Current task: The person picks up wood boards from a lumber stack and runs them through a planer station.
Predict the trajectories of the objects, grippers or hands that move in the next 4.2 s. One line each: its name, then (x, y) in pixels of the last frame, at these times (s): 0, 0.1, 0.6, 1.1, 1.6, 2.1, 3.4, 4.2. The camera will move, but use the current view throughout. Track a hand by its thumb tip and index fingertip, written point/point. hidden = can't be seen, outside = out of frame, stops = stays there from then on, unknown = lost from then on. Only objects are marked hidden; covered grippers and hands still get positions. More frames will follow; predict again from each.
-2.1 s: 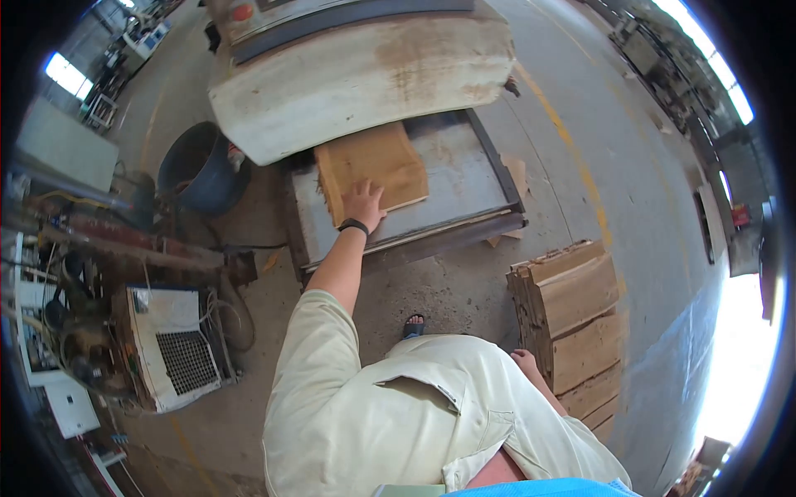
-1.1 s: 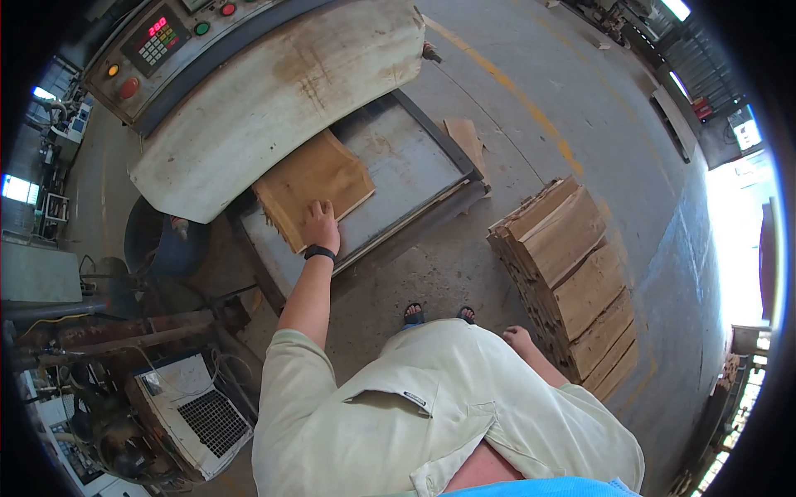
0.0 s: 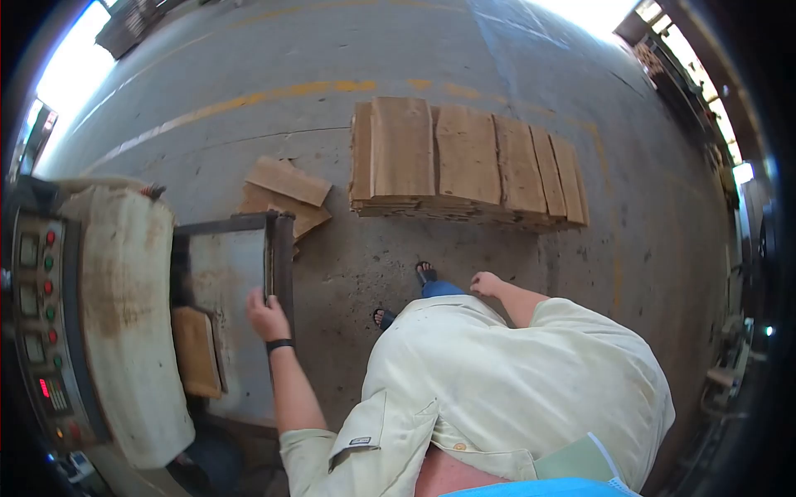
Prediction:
wide straight-grained wood board: (402, 147) (402, 147) (402, 147) (402, 147) (405, 142) (411, 145) (423, 104) (436, 116)
left hand: (271, 298)/(259, 290) (312, 286)/(302, 275) (368, 286)/(360, 279) (385, 288)/(377, 285) (366, 262)/(358, 259) (390, 183)/(395, 185) (420, 128)/(406, 125) (440, 179)/(446, 143)
right hand: (472, 289)/(473, 282) (467, 283)/(468, 274) (456, 227)/(455, 228) (426, 186)/(422, 195) (423, 178)/(422, 184) (418, 186)/(412, 188) (470, 152)/(471, 155) (468, 124)/(451, 128)

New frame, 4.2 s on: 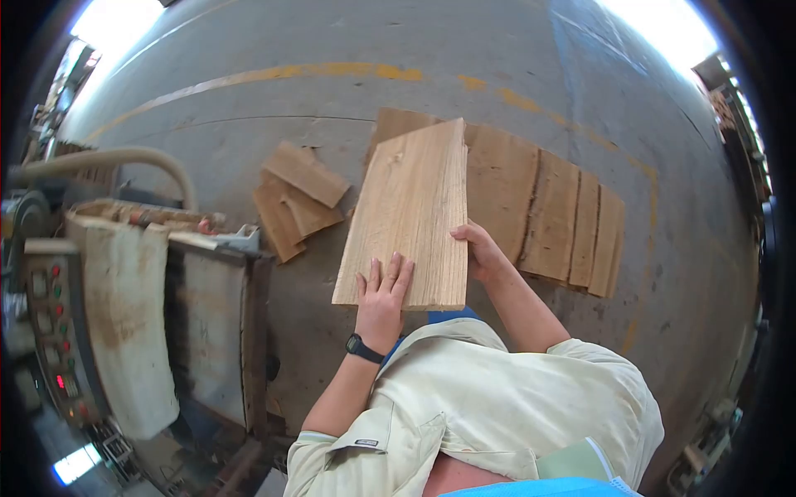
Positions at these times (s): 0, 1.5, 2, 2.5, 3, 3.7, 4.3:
wide straight-grained wood board: (408, 217) (206, 360) (193, 350) (184, 342) (187, 332) (180, 331) (180, 331)
left hand: (393, 302)/(410, 261) (263, 380)/(233, 366) (231, 362)/(206, 348) (217, 353)/(193, 340) (209, 342)/(188, 330) (286, 326)/(278, 310) (361, 354)/(354, 342)
right hand: (455, 232)/(439, 220) (439, 298)/(440, 295) (385, 264)/(386, 255) (395, 294)/(394, 282) (406, 323)/(409, 312) (451, 365)/(454, 358) (498, 258)/(494, 257)

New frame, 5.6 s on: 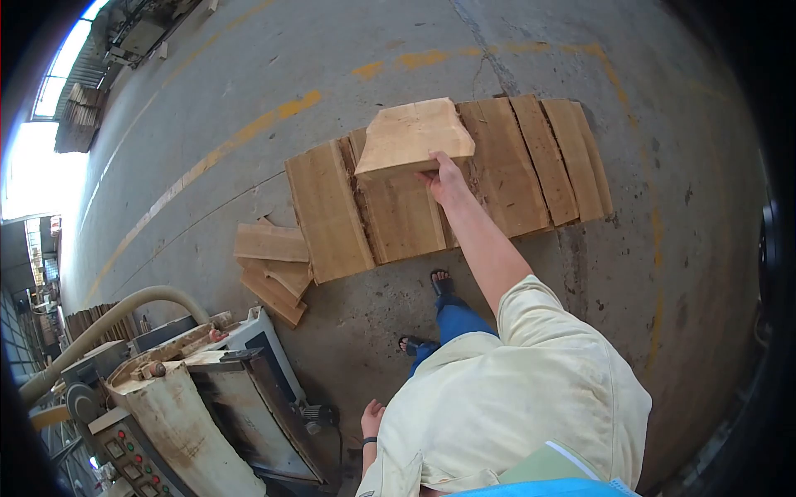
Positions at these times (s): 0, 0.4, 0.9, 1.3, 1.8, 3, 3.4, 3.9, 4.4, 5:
wide knotty wood slab: (414, 137) (412, 167) (303, 355) (290, 443) (267, 443) (241, 432) (238, 428) (236, 433) hidden hidden
left hand: (380, 406)/(377, 399) (382, 413)/(373, 406) (347, 455)/(347, 439) (340, 491)/(336, 481) (324, 462)/(302, 465) (263, 445)/(246, 443) (256, 445)/(240, 444) (249, 430)/(235, 428) (337, 397)/(329, 386) (382, 361)/(377, 349)
right hand: (432, 152)/(427, 151) (424, 209)/(425, 200) (355, 412)/(348, 394) (315, 461)/(310, 450) (297, 452)/(299, 445) (352, 348)/(352, 336) (364, 370)/(363, 357) (440, 392)/(444, 387) (458, 390)/(462, 381) (523, 374)/(524, 374)

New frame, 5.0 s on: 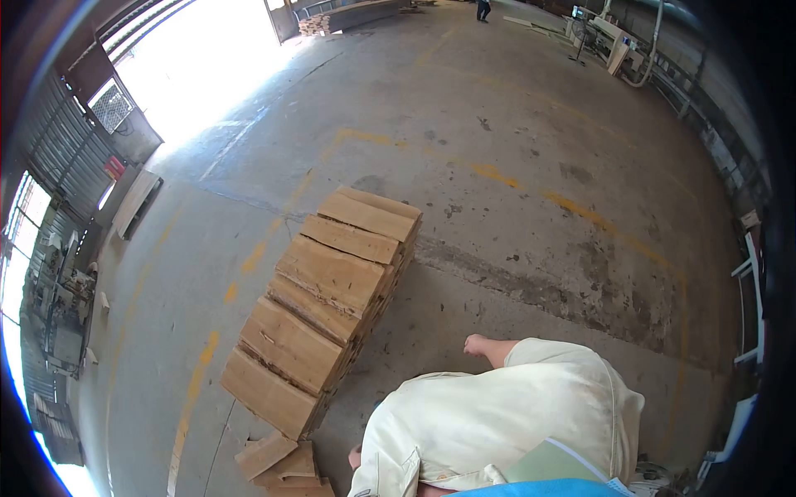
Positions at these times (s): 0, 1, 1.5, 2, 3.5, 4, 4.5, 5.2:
tapered bark-edged wood board: (330, 273) (330, 273) (329, 274) (312, 261) (360, 287) (347, 296) (316, 314) (302, 415)
left hand: (367, 447)/(359, 444) (311, 412)/(308, 413) (343, 411)/(339, 413) (339, 401)/(335, 403) (313, 402)/(313, 407) (396, 448)/(390, 448) (447, 412)/(440, 423) (441, 418)/(436, 426)
right hand: (465, 354)/(468, 354) (394, 316)/(397, 315) (363, 284)/(368, 288) (331, 271)/(329, 276) (377, 293)/(378, 294) (395, 280)/(387, 279) (357, 262)/(349, 270) (359, 365)/(342, 369)

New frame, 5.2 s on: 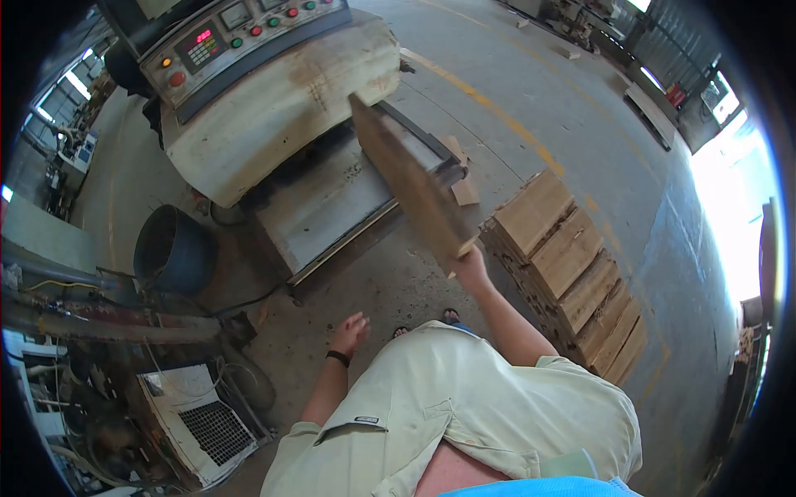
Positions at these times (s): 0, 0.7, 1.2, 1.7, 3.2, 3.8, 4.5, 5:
tapered bark-edged wood board: (413, 186) (352, 190) (356, 183) (345, 174) (334, 168) (328, 163) (326, 158) (323, 158)
left hand: (363, 321)/(361, 314) (368, 246)/(350, 239) (398, 238)/(384, 214) (374, 213)/(362, 192) (344, 202)/(337, 182) (335, 190)/(329, 171) (326, 177)/(320, 161) (382, 204)/(383, 193)
right hand: (445, 260)/(448, 240) (395, 235)/(376, 219) (477, 245)/(483, 232) (496, 284)/(499, 281) (482, 269)/(486, 268) (472, 261)/(477, 260) (465, 318)/(470, 318) (463, 322)/(467, 319)

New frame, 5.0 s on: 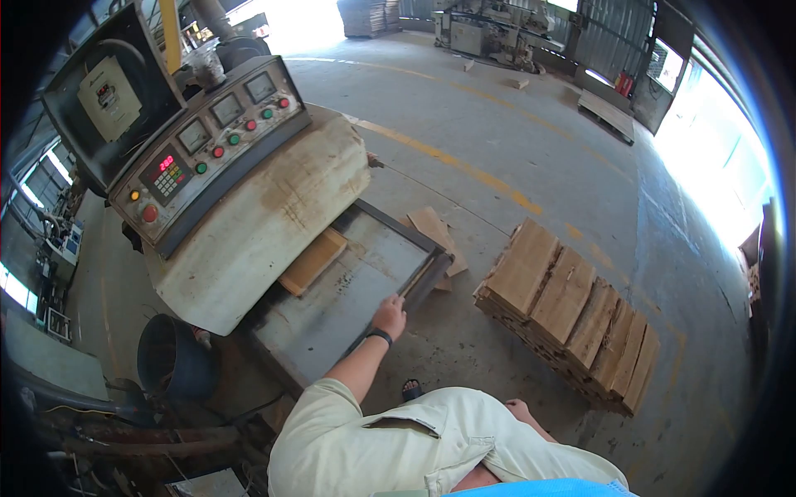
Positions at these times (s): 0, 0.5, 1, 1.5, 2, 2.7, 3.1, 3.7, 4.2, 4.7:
narrow rough knotty board: (628, 354) (628, 354) (628, 354) (628, 354) (628, 354) (631, 346) (633, 344) (629, 343) (636, 336) (644, 333)
left hand: (403, 313)/(401, 299) (441, 399)/(437, 396) (488, 390)/(485, 382) (541, 331)/(537, 326) (563, 363)/(558, 357) (599, 370)/(595, 364) (585, 372)/(579, 366) (623, 348)/(616, 352) (645, 334)/(636, 333) (656, 331)/(648, 329)
right hand: (503, 407)/(504, 403) (544, 456)/(545, 454) (553, 455)/(554, 453) (592, 420)/(590, 421) (630, 392)/(626, 393) (629, 378)/(626, 388) (627, 373)/(630, 380) (629, 356)/(622, 356) (640, 398)/(632, 402) (644, 393)/(639, 394)

